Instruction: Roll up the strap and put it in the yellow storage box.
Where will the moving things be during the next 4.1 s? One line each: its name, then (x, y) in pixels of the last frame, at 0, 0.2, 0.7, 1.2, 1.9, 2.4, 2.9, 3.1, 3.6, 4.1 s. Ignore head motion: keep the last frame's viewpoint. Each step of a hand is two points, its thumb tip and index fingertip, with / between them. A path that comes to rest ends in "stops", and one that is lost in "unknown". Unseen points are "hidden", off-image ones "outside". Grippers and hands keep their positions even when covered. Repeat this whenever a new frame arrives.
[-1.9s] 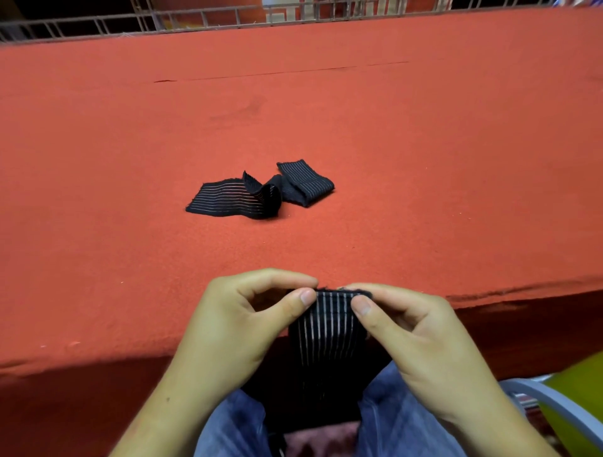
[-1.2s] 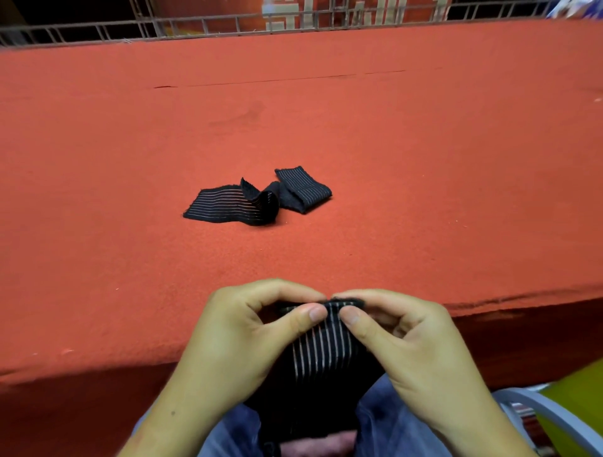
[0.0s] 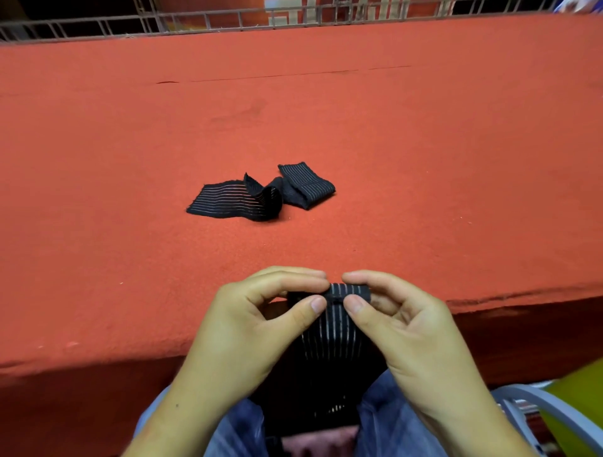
black striped elastic strap: (333, 335) (332, 333) (334, 332) (330, 331) (332, 322) (338, 338) (331, 328) (333, 339) (335, 330) (333, 319)
left hand: (320, 302)/(324, 286) (314, 293)/(325, 279) (316, 303)/(325, 279) (316, 303)/(325, 281) (314, 301)/(321, 278) (322, 315)/(324, 290) (311, 307)/(319, 284) (309, 312)/(318, 292) (316, 312)/(322, 304) (329, 306)/(318, 257)
right hand: (352, 305)/(343, 280) (348, 308)/(344, 282) (350, 305)/(343, 287) (355, 294)/(332, 285) (349, 296)/(333, 283) (347, 301)/(332, 290) (343, 296)/(329, 288) (344, 300)/(330, 295) (346, 307)/(331, 292) (341, 304)/(330, 289)

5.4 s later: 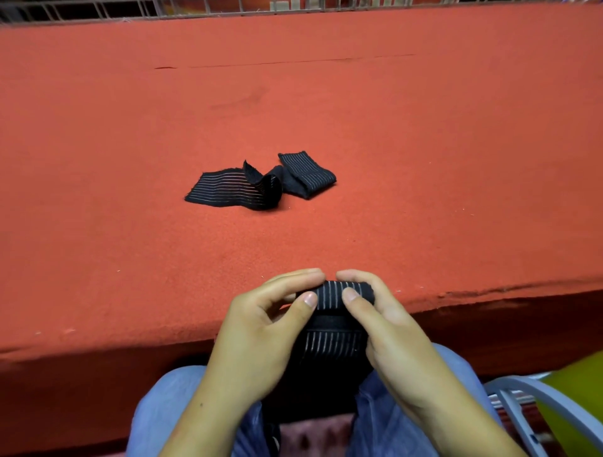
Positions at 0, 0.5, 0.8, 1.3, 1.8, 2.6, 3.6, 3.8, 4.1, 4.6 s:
black striped elastic strap: (333, 320) (332, 323) (334, 335) (336, 331) (337, 329) (341, 343) stops
left hand: (312, 299)/(325, 278) (310, 307)/(311, 279) (316, 314)/(321, 285) (316, 314)/(319, 287) (321, 305)/(293, 258) (320, 324)/(319, 280) (325, 320)/(326, 291) (326, 330)/(330, 288) (326, 313)/(334, 291) (331, 322)/(330, 295)
right hand: (339, 288)/(331, 280) (338, 295)/(329, 288) (345, 285)/(331, 292) (342, 293)/(328, 298) (341, 300)/(328, 300) (343, 297)/(331, 300) (347, 307)/(337, 304) (349, 291)/(333, 302) (346, 300)/(337, 307) (343, 305)/(335, 307)

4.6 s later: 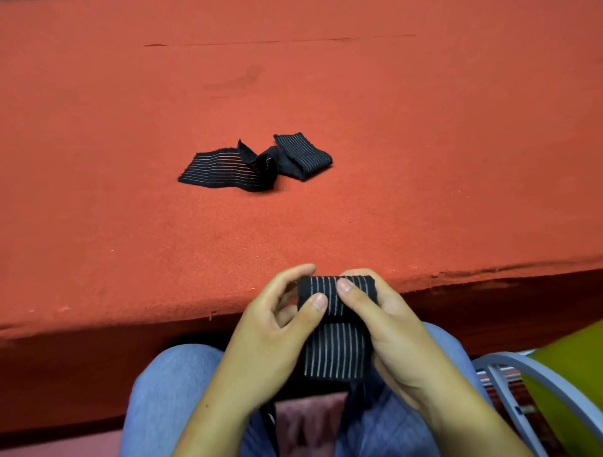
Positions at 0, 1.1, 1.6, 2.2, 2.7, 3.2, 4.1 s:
black striped elastic strap: (336, 318) (337, 312) (336, 303) (336, 304) (337, 311) (342, 309) (525, 314)
left hand: (324, 299)/(324, 273) (328, 300)/(324, 286) (321, 320)/(324, 286) (326, 309)/(324, 284) (323, 291)/(331, 283) (329, 310)/(329, 274) (508, 303)/(517, 249)
right hand: (336, 282)/(328, 285) (342, 323)/(339, 294) (347, 287)/(331, 289) (335, 301)/(336, 285) (342, 297)/(344, 298) (348, 310)/(339, 294) (512, 313)/(505, 315)

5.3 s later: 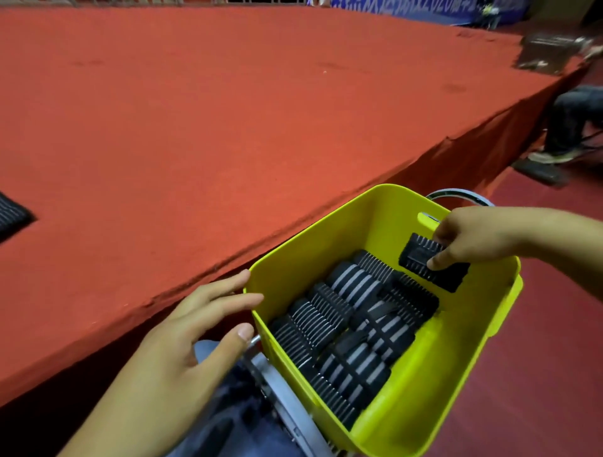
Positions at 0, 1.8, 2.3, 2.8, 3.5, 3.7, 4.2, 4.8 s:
black striped elastic strap: (432, 262) (373, 251) (366, 248) hidden hidden hidden hidden hidden
black striped elastic strap: (12, 216) (12, 216) (12, 216) (12, 216) (12, 216) outside (29, 255) (67, 292)
right hand: (425, 267)/(456, 262) (373, 260)/(385, 243) (358, 204)/(373, 222) outside/(42, 249) outside outside outside (13, 283)/outside

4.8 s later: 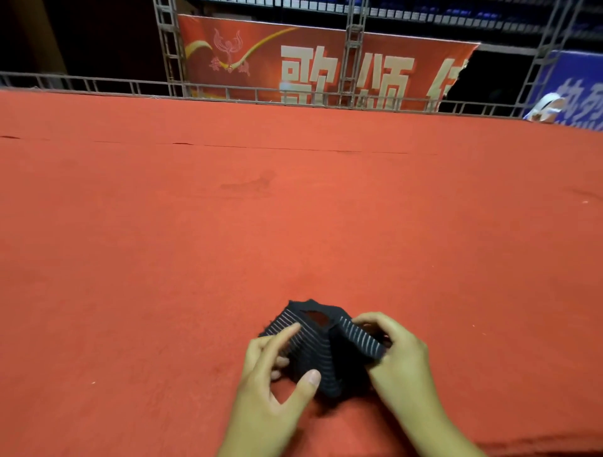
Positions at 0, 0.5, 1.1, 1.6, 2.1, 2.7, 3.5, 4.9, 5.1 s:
black striped elastic strap: (322, 346) (345, 413) (353, 441) (348, 444) outside outside outside outside outside
left hand: (319, 383)/(305, 327) (362, 453)/(364, 384) (319, 441)/(320, 423) (323, 429)/(321, 431) (306, 435)/outside (330, 398)/(326, 358) (319, 403)/(328, 414) (319, 439)/(324, 422) (308, 429)/(311, 432)
right hand: (366, 358)/(350, 330) (361, 419)/(342, 395) (372, 415)/(360, 404) outside/(324, 408) (371, 399)/(365, 420) (382, 436)/(370, 454) outside (383, 442)/(365, 437) (381, 453)/outside

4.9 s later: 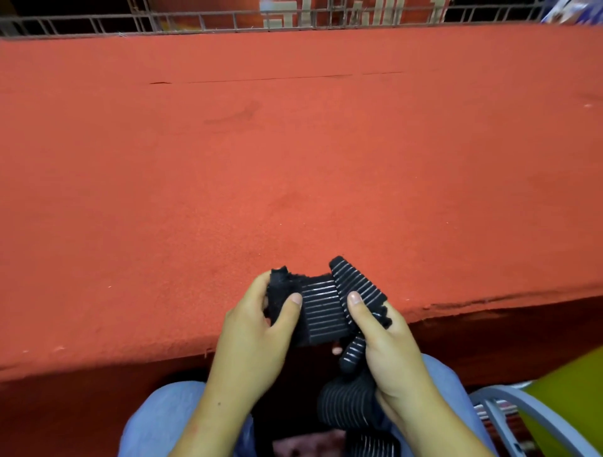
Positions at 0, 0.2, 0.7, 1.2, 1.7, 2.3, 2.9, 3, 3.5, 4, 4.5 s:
black striped elastic strap: (330, 311) (325, 316) (322, 324) (317, 357) (302, 351) (320, 345) (300, 332) (288, 338) (291, 351) (345, 341) (335, 334)
left hand: (296, 296)/(298, 284) (285, 288)/(287, 289) (299, 286)/(312, 290) (304, 302)/(311, 288) (296, 300)/(302, 310) (306, 308)/(308, 319) (258, 270)/(252, 308) (236, 260)/(241, 292) (256, 273)/(263, 263) (312, 296)/(327, 291) (311, 298)/(329, 294)
right hand: (349, 295)/(336, 296) (347, 302)/(339, 325) (295, 332)/(322, 329) (317, 324)/(322, 316) (310, 347)/(341, 345) (311, 331)/(327, 331) (306, 356)/(323, 360) (300, 371)/(321, 372) (374, 272)/(378, 312) (367, 266)/(358, 295) (354, 296)/(368, 307)

